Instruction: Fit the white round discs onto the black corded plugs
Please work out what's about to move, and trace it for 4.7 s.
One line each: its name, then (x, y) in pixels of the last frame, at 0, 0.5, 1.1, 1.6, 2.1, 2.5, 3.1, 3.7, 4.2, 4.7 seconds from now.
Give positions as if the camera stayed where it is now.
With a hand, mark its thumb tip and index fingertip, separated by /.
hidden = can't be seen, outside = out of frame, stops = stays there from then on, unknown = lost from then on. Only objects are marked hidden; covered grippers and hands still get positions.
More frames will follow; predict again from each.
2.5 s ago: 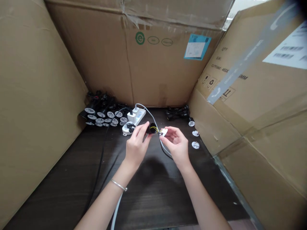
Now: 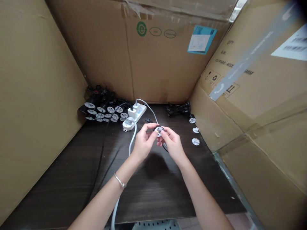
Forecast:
white round disc: (159, 131) (160, 131) (160, 134) (159, 133) (159, 134) (159, 131) (160, 136) (156, 133) (157, 136) (156, 137)
left hand: (158, 132)/(157, 126) (158, 133)/(159, 127) (160, 134)/(161, 130) (158, 133)/(160, 128) (156, 135)/(161, 127) (158, 134)/(159, 123) (158, 134)/(164, 128) (154, 130)/(158, 123) (155, 133)/(157, 124) (155, 133)/(158, 127)
right hand: (161, 132)/(157, 129) (161, 131)/(158, 130) (161, 131)/(160, 132) (161, 131)/(159, 131) (161, 131)/(161, 131) (162, 130)/(163, 131) (163, 133)/(162, 132) (159, 133)/(158, 128) (161, 133)/(158, 125) (160, 136)/(159, 130)

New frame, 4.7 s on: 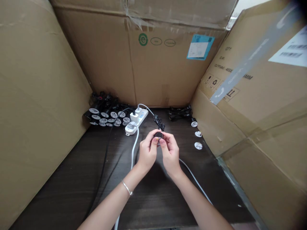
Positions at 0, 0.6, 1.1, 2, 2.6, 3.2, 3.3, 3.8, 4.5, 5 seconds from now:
black corded plug: (159, 135) (162, 133) (159, 134) (156, 128) (111, 107) (114, 106) stops
white round disc: (159, 141) (162, 139) (159, 140) (152, 131) (133, 120) (117, 111) (114, 109) stops
black corded plug: hidden hidden hidden hidden hidden hidden hidden (172, 115) (155, 131) (155, 132)
white round disc: (198, 146) (198, 146) (198, 146) (198, 146) (198, 146) (198, 146) (198, 146) (198, 146) (187, 138) (176, 131)
left hand: (157, 138)/(160, 132) (159, 138)/(161, 129) (157, 137)/(160, 134) (155, 131)/(154, 125) (115, 106)/(112, 103) (114, 101)/(110, 97) (107, 100)/(107, 97) (157, 138)/(159, 134) (152, 130)/(154, 126) (151, 130)/(155, 127)
right hand: (162, 140)/(161, 135) (163, 138)/(163, 127) (163, 138)/(160, 130) (159, 141)/(159, 128) (173, 132)/(168, 126) (183, 129)/(177, 126) (179, 128)/(175, 124) (174, 119)/(170, 113) (187, 135)/(189, 123) (176, 133)/(177, 127)

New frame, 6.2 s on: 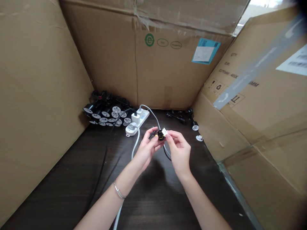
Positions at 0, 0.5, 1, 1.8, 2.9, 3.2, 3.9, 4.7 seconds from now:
black corded plug: (161, 135) (159, 135) (158, 136) (154, 136) (158, 141) (160, 138) (163, 142) (162, 140)
white round disc: (165, 132) (161, 134) (161, 136) (154, 133) (158, 139) (160, 141) (164, 140) (163, 138)
left hand: (159, 135)/(158, 129) (157, 134)/(158, 126) (157, 135)/(157, 126) (157, 134)/(157, 128) (164, 140)/(164, 135) (169, 143)/(167, 136) (165, 140)/(168, 138) (165, 141)/(166, 134)
right hand: (168, 136)/(167, 134) (163, 141)/(159, 137) (163, 142)/(158, 140) (161, 142)/(153, 138) (162, 139)/(159, 131) (164, 137)/(159, 132) (168, 135)/(160, 133) (166, 136)/(160, 130)

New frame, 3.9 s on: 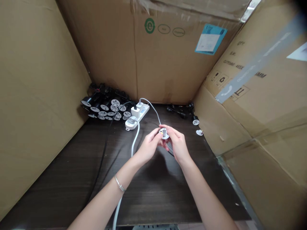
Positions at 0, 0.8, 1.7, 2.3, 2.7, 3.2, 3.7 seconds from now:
left hand: (165, 133)/(168, 131) (165, 134)/(166, 128) (164, 135)/(167, 129) (161, 131)/(164, 126) (161, 132)/(165, 129) (159, 129)/(163, 128) (161, 133)/(165, 132)
right hand: (168, 128)/(160, 126) (165, 129)/(160, 124) (163, 131)/(162, 130) (163, 130)/(160, 126) (164, 130)/(160, 126) (160, 136)/(158, 125) (165, 133)/(161, 124)

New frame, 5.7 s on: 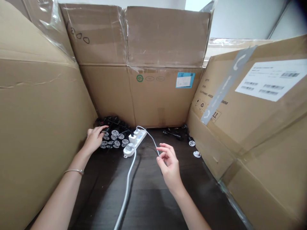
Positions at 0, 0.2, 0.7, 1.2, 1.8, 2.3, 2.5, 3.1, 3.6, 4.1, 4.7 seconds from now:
black corded plug: hidden (99, 129) (97, 131) (97, 131) (97, 131) (97, 131) (97, 131) (97, 131) (99, 132) (119, 99) (153, 146)
white round disc: hidden hidden hidden (100, 185) (100, 185) (100, 185) (100, 185) (98, 182) (94, 177) (77, 163) (143, 146)
black corded plug: hidden hidden (180, 134) (173, 136) (178, 153) (175, 155) stops
right hand: (159, 157)/(157, 151) (160, 156)/(158, 150) (180, 138)/(179, 132) (171, 136)/(175, 135) (175, 150)/(180, 149) (154, 146)/(156, 139) (108, 132)/(100, 131) (103, 134)/(100, 135) (105, 130)/(100, 130) (117, 103)/(118, 94) (159, 151)/(154, 139)

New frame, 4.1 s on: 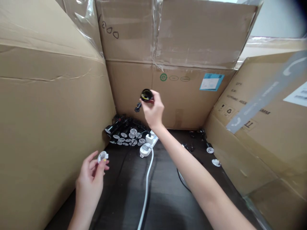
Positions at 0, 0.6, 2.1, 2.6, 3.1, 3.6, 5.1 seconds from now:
black corded plug: (146, 96) (178, 149) (178, 157) (174, 161) (176, 158) (176, 155) (172, 152)
white round disc: (103, 157) (166, 148) (178, 160) (173, 158) (176, 156) (176, 157) (180, 155)
left hand: (107, 159)/(101, 151) (167, 150)/(165, 143) (182, 162)/(179, 150) (176, 156)/(177, 151) (177, 159)/(174, 145) (178, 160)/(176, 147) (173, 159)/(173, 144)
right hand: (145, 101)/(147, 91) (184, 155)/(179, 142) (181, 160)/(178, 150) (178, 161)/(173, 150) (180, 157)/(175, 149) (178, 157)/(175, 149) (181, 162)/(182, 149)

